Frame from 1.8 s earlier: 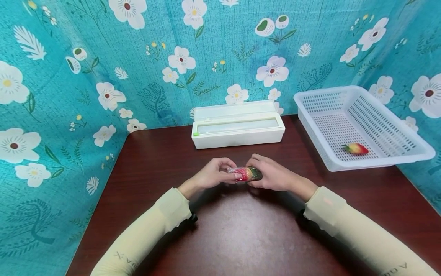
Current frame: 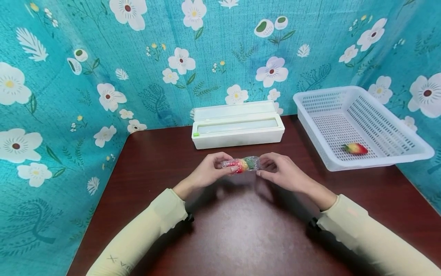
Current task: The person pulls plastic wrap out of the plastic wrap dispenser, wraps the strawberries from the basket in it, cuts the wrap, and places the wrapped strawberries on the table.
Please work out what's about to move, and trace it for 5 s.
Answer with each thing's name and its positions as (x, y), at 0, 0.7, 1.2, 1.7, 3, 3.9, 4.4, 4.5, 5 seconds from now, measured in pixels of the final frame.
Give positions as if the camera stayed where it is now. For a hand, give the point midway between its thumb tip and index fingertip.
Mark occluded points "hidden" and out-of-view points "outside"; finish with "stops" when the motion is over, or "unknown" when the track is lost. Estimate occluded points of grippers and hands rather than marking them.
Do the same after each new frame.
plastic-wrapped strawberry: (240, 165) (244, 167) (245, 166) (245, 165) (246, 170) (245, 175) (246, 172) (245, 172) (245, 178)
left hand: (239, 167) (244, 168) (244, 167) (243, 167) (244, 168) (246, 172) stops
right hand: (262, 167) (257, 169) (256, 169) (257, 167) (250, 169) (246, 175) (247, 172) (247, 174) (248, 177)

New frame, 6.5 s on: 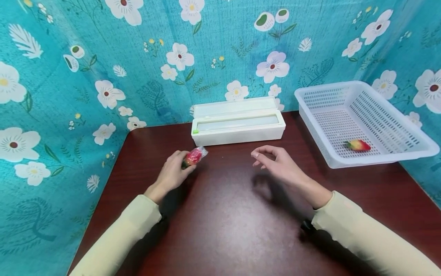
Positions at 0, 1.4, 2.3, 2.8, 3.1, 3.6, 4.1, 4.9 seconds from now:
plastic-wrapped strawberry: (194, 157) (178, 162) hidden hidden hidden hidden hidden hidden
left hand: (197, 161) (180, 165) (205, 133) (220, 131) (221, 132) (220, 130) (220, 127) (219, 127)
right hand: (255, 155) (264, 164) (273, 126) (278, 123) (278, 124) (279, 121) (279, 119) (278, 116)

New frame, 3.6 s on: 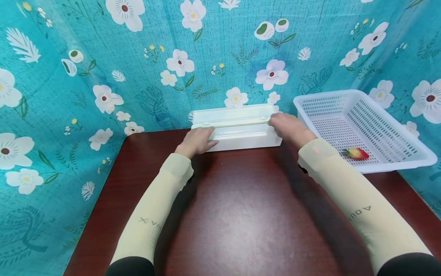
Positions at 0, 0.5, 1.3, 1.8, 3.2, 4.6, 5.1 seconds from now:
left hand: (220, 136) (219, 132) (218, 132) (214, 129) (209, 130) (208, 129) (208, 133)

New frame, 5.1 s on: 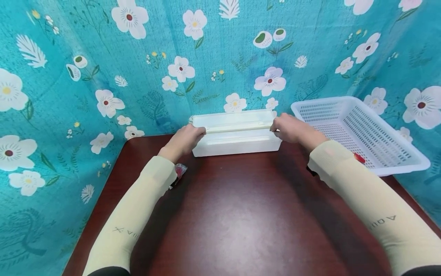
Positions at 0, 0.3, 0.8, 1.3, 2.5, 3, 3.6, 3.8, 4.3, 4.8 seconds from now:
clear plastic wrap sheet: (238, 136) (239, 137) (240, 146) (241, 152) (242, 160) (243, 163) (244, 168) (244, 171) (242, 173) (242, 175)
left hand: (208, 137) (205, 143) (202, 156) (205, 166) (203, 182) (203, 189) (202, 200) (202, 203) (204, 210) (212, 213)
right hand: (277, 133) (280, 137) (285, 151) (285, 160) (295, 174) (298, 183) (305, 192) (305, 199) (298, 205) (294, 208)

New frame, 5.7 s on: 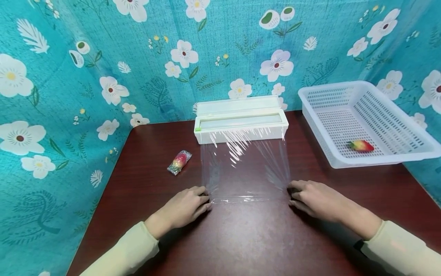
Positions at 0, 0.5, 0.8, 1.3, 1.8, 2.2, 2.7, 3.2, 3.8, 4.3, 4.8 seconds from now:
left hand: (213, 205) (213, 204) (213, 204) (215, 192) (218, 176) (219, 168) (218, 167) (216, 152) (208, 137) stops
right hand: (294, 203) (296, 202) (298, 203) (293, 189) (281, 176) (279, 169) (279, 168) (280, 166) (312, 128) (360, 124) (358, 142)

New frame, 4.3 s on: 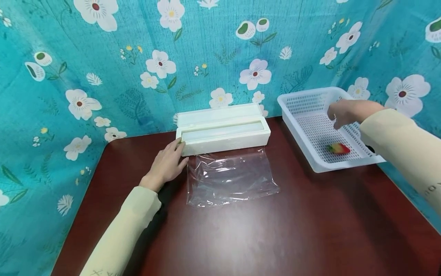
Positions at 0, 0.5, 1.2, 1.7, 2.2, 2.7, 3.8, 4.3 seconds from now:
red strawberry with green leaves: (338, 149) (339, 148) (339, 142) (320, 125) (286, 125) (241, 161) (231, 170) (229, 175)
left hand: (189, 150) (189, 151) (188, 150) (189, 146) (223, 150) (242, 166) (230, 176) (226, 181)
right hand: (336, 127) (336, 145) (336, 143) (320, 128) (287, 125) (248, 157) (237, 173) (234, 178)

